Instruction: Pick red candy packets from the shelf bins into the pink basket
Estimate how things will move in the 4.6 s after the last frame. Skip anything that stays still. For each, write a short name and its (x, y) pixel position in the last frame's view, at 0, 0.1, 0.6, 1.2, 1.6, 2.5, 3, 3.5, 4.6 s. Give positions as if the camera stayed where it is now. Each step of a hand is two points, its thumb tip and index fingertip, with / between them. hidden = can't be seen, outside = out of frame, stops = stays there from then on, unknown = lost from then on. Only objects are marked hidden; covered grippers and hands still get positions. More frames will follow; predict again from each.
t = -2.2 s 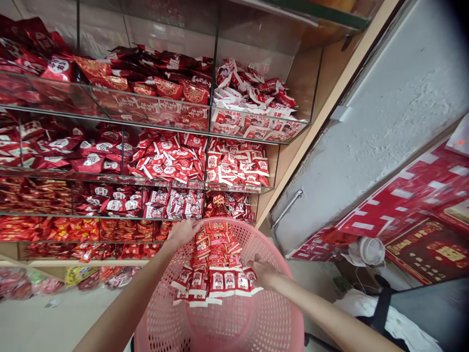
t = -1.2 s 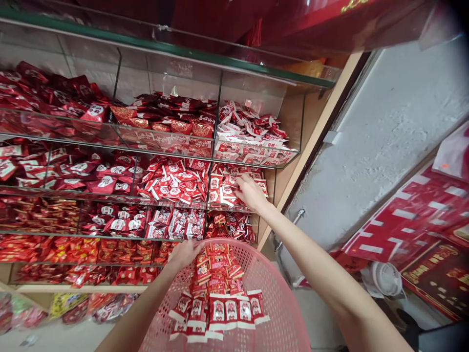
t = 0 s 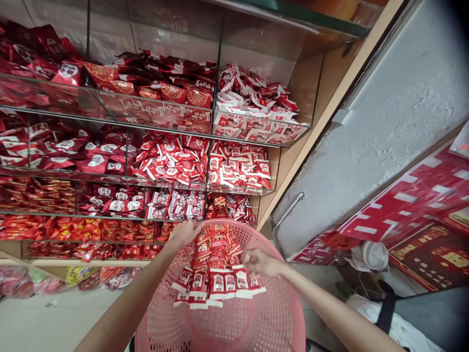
pink plastic basket: (220, 304) (220, 304) (219, 302) (220, 294) (220, 292) (219, 304) (219, 305) (218, 295) (218, 296)
red and white candy packet: hidden hidden hidden hidden hidden (233, 204) (231, 277) stops
right hand: (239, 269)/(247, 266) (243, 273)/(249, 270) (252, 266)/(253, 266) (233, 178)/(235, 171) (226, 179)/(226, 170) (246, 198)/(240, 201) (235, 266)/(234, 271) (234, 249)/(237, 255) (240, 169)/(243, 175)

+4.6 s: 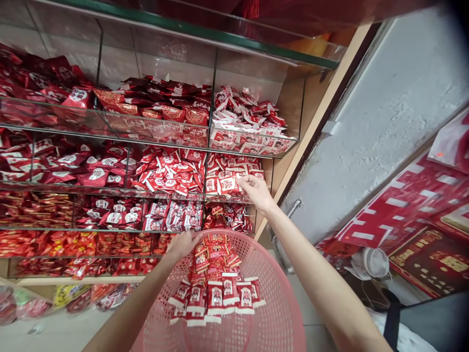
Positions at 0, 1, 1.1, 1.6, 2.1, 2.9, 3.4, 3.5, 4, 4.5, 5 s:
pink plastic basket: (218, 311) (216, 319) (216, 319) (217, 310) (218, 306) (216, 322) stops
red and white candy packet: (228, 184) (257, 287) (257, 287) (257, 285) (257, 285) (257, 289) hidden hidden hidden hidden hidden
red and white candy packet: hidden hidden hidden hidden (229, 183) (246, 272) (248, 282) (248, 282) (250, 283) (248, 282) (243, 282)
right hand: (236, 180)/(239, 185) (252, 277)/(251, 275) (250, 282)/(252, 276) (235, 220)/(235, 219) (237, 184)/(233, 186) (253, 274)/(254, 282) (254, 295)/(253, 304) (255, 295)/(253, 303) (255, 314)/(244, 290) (250, 302)/(242, 288) (252, 299)/(243, 278)

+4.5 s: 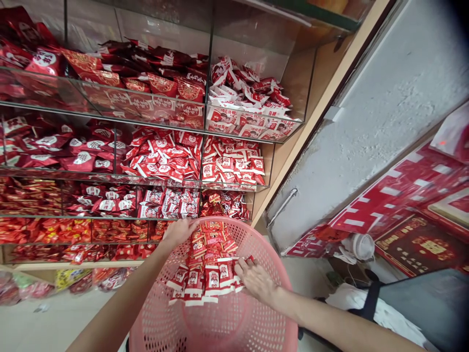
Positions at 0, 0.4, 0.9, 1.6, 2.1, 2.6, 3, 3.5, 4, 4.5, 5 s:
pink plastic basket: (213, 302) (214, 301) (214, 301) (213, 297) (215, 294) (214, 297) (215, 298) (215, 297) (215, 293) stops
red and white candy packet: hidden hidden hidden hidden (227, 166) (228, 176) (247, 245) (243, 250) stops
right hand: (245, 284)/(238, 271) (247, 281)/(239, 262) (244, 269)/(242, 256) (248, 256)/(248, 255) (211, 172)/(219, 182) (232, 182)/(236, 193) (246, 243)/(254, 251) (252, 253)/(249, 255) (249, 246)/(251, 254) (252, 170)/(251, 170) (254, 168)/(251, 170)

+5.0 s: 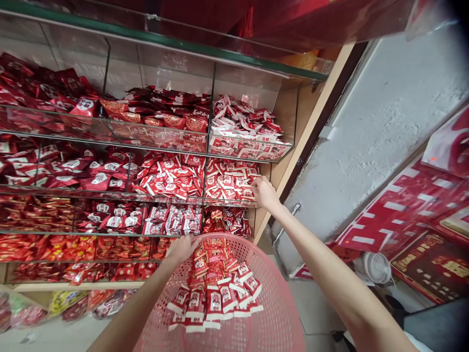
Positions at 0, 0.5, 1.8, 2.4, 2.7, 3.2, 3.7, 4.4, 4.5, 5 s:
red and white candy packet: (252, 185) (251, 182) (253, 280) stops
red and white candy packet: hidden hidden hidden hidden hidden (251, 184) (246, 187) (179, 292) stops
right hand: (254, 185)/(251, 187) (258, 176)/(256, 177) (254, 275)/(254, 266) (253, 195)/(257, 193) (254, 182)/(256, 178) (252, 186)/(256, 178) (243, 192)/(250, 178) (180, 291)/(184, 273) (178, 292)/(182, 277) (200, 244)/(202, 247)

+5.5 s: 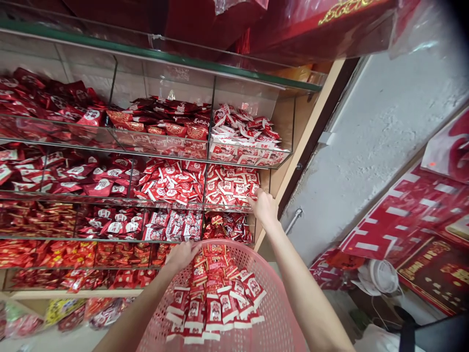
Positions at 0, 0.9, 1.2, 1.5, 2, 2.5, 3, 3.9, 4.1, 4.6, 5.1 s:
pink plastic basket: (218, 319) (219, 325) (219, 336) (220, 336) (221, 337) (220, 333) (219, 326) (220, 337) (220, 338) (220, 338) (218, 331)
red and white candy packet: (251, 196) (243, 206) (203, 275) (198, 294) (197, 300) stops
red and white candy packet: hidden hidden hidden hidden hidden hidden (250, 196) (229, 241) (217, 279) (215, 304) (216, 304)
right hand: (250, 197)/(255, 195) (256, 197)/(254, 201) (212, 244)/(216, 251) (199, 280)/(202, 283) (206, 288)/(204, 286) (193, 304)/(195, 294) (248, 201)/(245, 199) (238, 234)/(238, 239) (224, 281)/(225, 288) (225, 319)/(222, 321) (223, 238)/(223, 236)

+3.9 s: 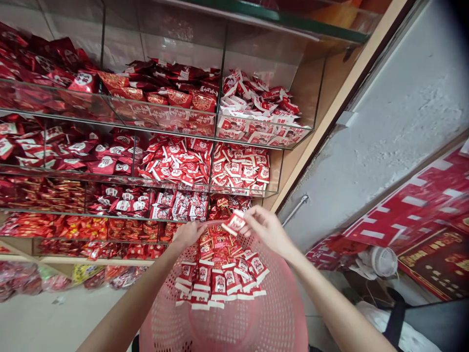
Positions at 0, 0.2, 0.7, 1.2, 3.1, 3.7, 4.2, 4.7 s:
red and white candy packet: (235, 223) (222, 258) (220, 279) stops
right hand: (246, 217)/(245, 221) (229, 259)/(230, 266) (228, 292)/(226, 294) (230, 220)/(229, 218) unknown

